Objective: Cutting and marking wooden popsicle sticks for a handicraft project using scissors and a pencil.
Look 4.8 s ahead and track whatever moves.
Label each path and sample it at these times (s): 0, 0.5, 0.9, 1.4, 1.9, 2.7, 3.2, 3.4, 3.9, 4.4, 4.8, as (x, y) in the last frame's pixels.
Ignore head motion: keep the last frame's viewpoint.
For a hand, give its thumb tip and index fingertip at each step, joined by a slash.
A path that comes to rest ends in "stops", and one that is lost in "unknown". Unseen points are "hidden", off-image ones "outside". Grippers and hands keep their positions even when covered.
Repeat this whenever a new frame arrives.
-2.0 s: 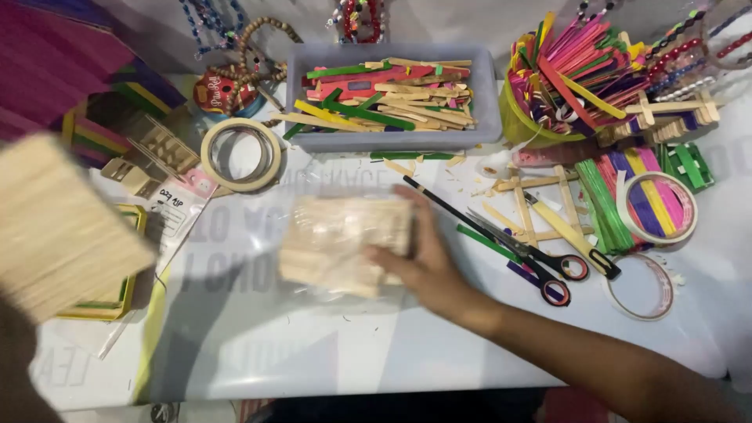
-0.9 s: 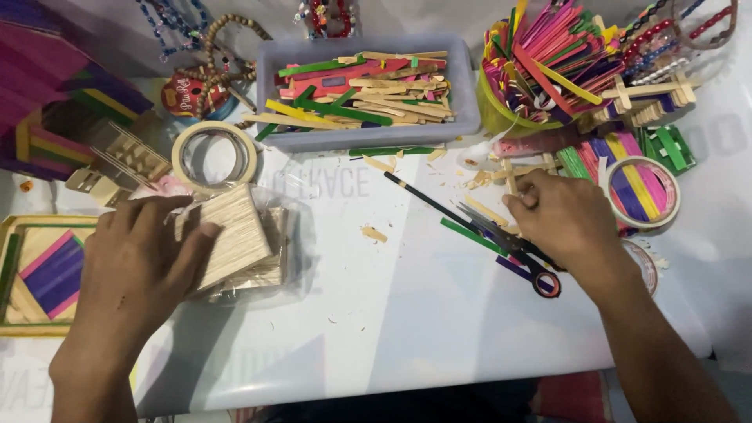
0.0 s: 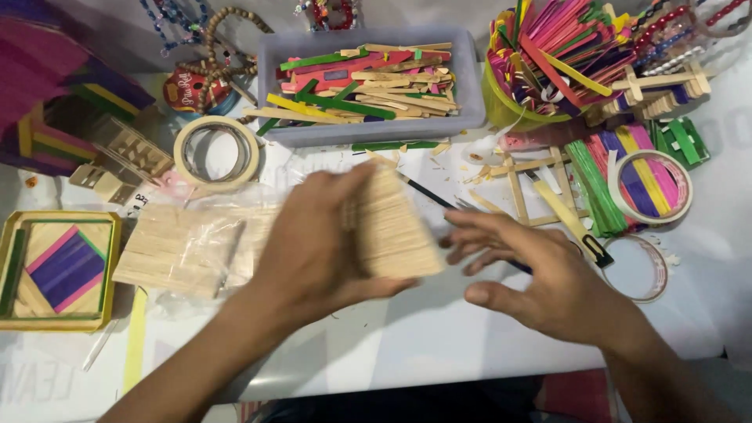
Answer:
bundle of plain wooden popsicle sticks: (385, 229) (373, 214) (387, 211) (389, 225) (383, 205) (383, 205) (383, 205) (383, 205) (376, 178) (381, 181) (381, 184)
cream and black utility knife: (568, 217) (568, 217) (568, 217) (568, 217) (559, 207) (550, 214) (427, 180) (445, 179) (447, 173) (466, 197) (468, 211)
left hand: (408, 285)/(369, 166) (369, 205)/(360, 194) (372, 212)/(359, 185) (393, 247)/(383, 228) (394, 252)/(392, 211) (411, 242)/(412, 202) (388, 220)/(398, 182) (383, 205)/(390, 186) (404, 220)/(388, 179) (399, 212)/(392, 190) (402, 219)/(394, 182)
right hand: (467, 296)/(452, 213) (519, 194)/(514, 161) (489, 253)/(495, 232) (541, 240)/(533, 212) (596, 244)/(604, 217) (573, 247)/(576, 220) (461, 209)/(460, 194) (472, 206)/(469, 193) (468, 209)/(457, 199) (472, 218)/(463, 192) (451, 219)/(451, 199)

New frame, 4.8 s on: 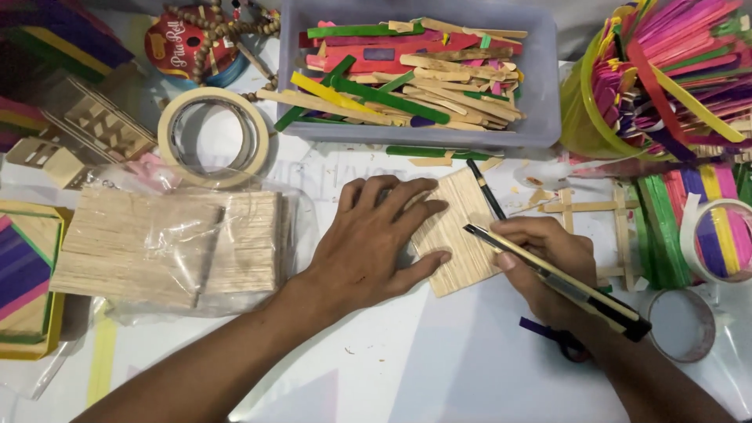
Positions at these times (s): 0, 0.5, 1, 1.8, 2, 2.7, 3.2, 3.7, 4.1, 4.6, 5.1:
bundle of plain wooden popsicle sticks: (452, 233) (442, 233) (440, 232) (442, 233) (443, 233) (446, 235) (454, 232) (452, 238) (450, 256) stops
cream and black utility knife: (557, 280) (551, 278) (541, 274) (545, 294) (532, 292) (550, 312) (596, 307) (627, 278) (592, 264) stops
left hand: (448, 255)/(441, 206) (450, 257)/(450, 208) (450, 256)/(448, 207) (448, 255)/(448, 208) (443, 247)/(448, 209) (441, 241)/(449, 210) (454, 256)/(449, 218) (438, 241)/(436, 239) (440, 237)/(431, 240) (451, 266)/(448, 245) (438, 247)/(436, 243)
right hand: (499, 254)/(500, 228) (489, 247)/(482, 237) (486, 245)/(481, 237) (488, 254)/(486, 255) (482, 251)/(479, 249) (496, 273)/(485, 256) (530, 275)/(554, 308) (624, 264)/(594, 218) (519, 281)/(517, 242) (453, 269)/(459, 262) (480, 245)/(480, 245)

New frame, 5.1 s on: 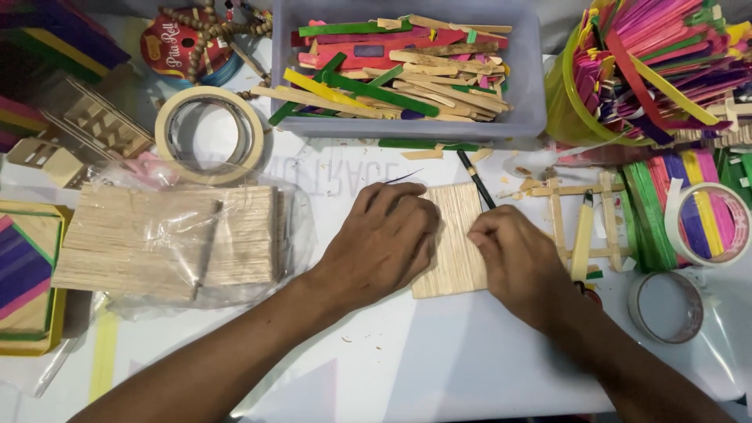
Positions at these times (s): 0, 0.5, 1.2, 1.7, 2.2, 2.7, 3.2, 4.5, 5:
bundle of plain wooden popsicle sticks: (447, 241) (448, 226) (457, 220) (458, 226) (457, 232) (456, 230) (469, 230) (416, 54) (421, 51)
left hand: (432, 236)/(429, 232) (393, 194)/(397, 197) (426, 258)/(414, 263) (404, 254)/(425, 207) (427, 272)/(440, 209) (430, 269)/(447, 212) (401, 255)/(413, 149) (378, 243)/(432, 193) (424, 248)/(433, 217)
right hand: (473, 234)/(473, 234) (415, 318)/(422, 249) (439, 268)/(450, 251) (432, 272)/(462, 245) (435, 285)/(458, 221) (441, 279)/(459, 235) (457, 281)/(482, 247) (459, 96)/(420, 55) (437, 91)/(405, 47)

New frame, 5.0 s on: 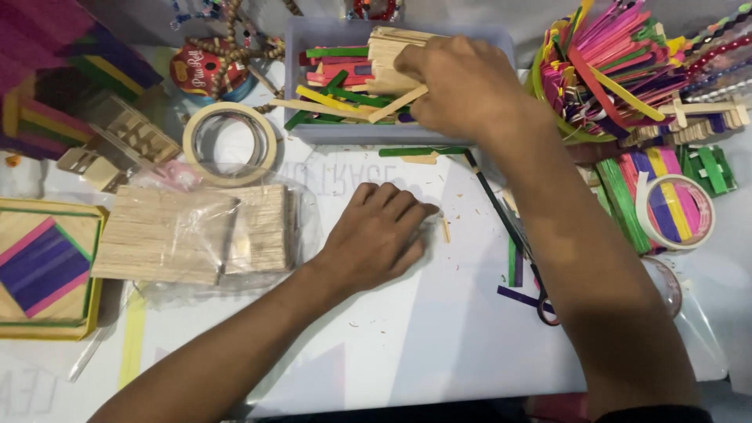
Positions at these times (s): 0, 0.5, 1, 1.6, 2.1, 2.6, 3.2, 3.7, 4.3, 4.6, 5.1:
clear plastic bag of popsicle sticks: (197, 234) (217, 232) (237, 243) (271, 266) (300, 257) (269, 299) hidden hidden (79, 269) stops
yellow square popsicle stick tray with purple center: (38, 268) (38, 268) (38, 268) (38, 268) (38, 268) (20, 266) outside (24, 285) outside outside (11, 227)
left hand: (423, 238)/(430, 211) (204, 225)/(160, 167) (212, 251)/(184, 205) (278, 319)/(230, 245) (116, 328)/(93, 286) (16, 342)/(17, 318) outside (63, 350)/(71, 337) (67, 309)/(26, 270) (89, 300)/(50, 258) (335, 214)/(316, 170)
right hand: (429, 101)/(400, 65) (368, 174)/(341, 108) (284, 288)/(253, 213) (307, 331)/(269, 232) (325, 301)/(275, 215) (301, 351)/(242, 257) outside (384, 123)/(375, 62) (420, 96)/(413, 84) (419, 97)/(413, 83) (420, 73)/(418, 69)

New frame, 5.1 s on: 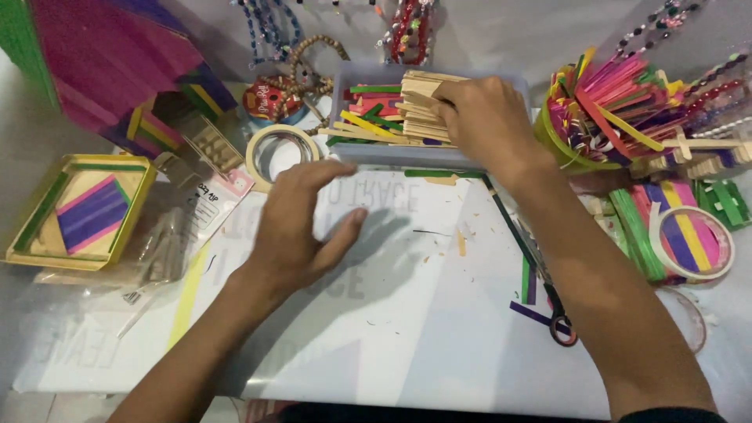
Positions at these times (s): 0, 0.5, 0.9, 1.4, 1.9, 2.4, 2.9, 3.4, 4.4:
cream and black utility knife: (577, 264) (577, 264) (577, 264) (577, 264) (580, 259) (596, 257) (590, 231) stops
plain wooden popsicle stick: hidden (443, 101) (460, 85) (445, 216) (423, 241) (429, 239) (415, 227) (413, 241) (403, 229)
left hand: (358, 210)/(346, 171) (429, 101)/(438, 105) (416, 102)/(419, 101) (442, 203)/(454, 197) (433, 219)/(457, 210) (439, 228)/(455, 229) (425, 216)/(433, 213) (432, 219)/(432, 218) (417, 202)/(426, 195)
right hand: (440, 105)/(439, 102) (449, 106)/(446, 94) (454, 97)/(458, 74) (438, 225)/(451, 215) (581, 311)/(564, 287) (618, 315)/(604, 284) (533, 308)/(541, 277) (512, 271)/(510, 254) (456, 115)/(449, 101)

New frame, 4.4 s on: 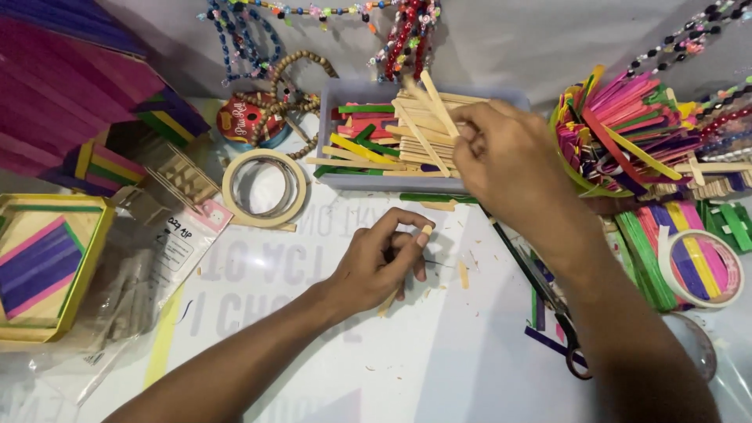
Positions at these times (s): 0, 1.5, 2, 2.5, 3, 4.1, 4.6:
plain wooden popsicle stick: (405, 270) (441, 296) (443, 298) (443, 293) (470, 268) (466, 277) (465, 278)
plain wooden popsicle stick: (444, 112) (466, 291) (468, 293) (467, 290) (485, 270) (482, 278) (480, 279)
left hand: (420, 240)/(429, 231) (448, 290)/(453, 286) (448, 292)/(458, 286) (447, 286)/(452, 282) (476, 268)/(477, 267) (472, 280)/(474, 280) (470, 283)/(472, 281)
right hand: (460, 144)/(452, 127) (473, 294)/(462, 292) (474, 299)/(462, 288) (472, 296)/(460, 283) (488, 279)/(485, 263) (481, 288)/(478, 270) (480, 291)/(478, 269)

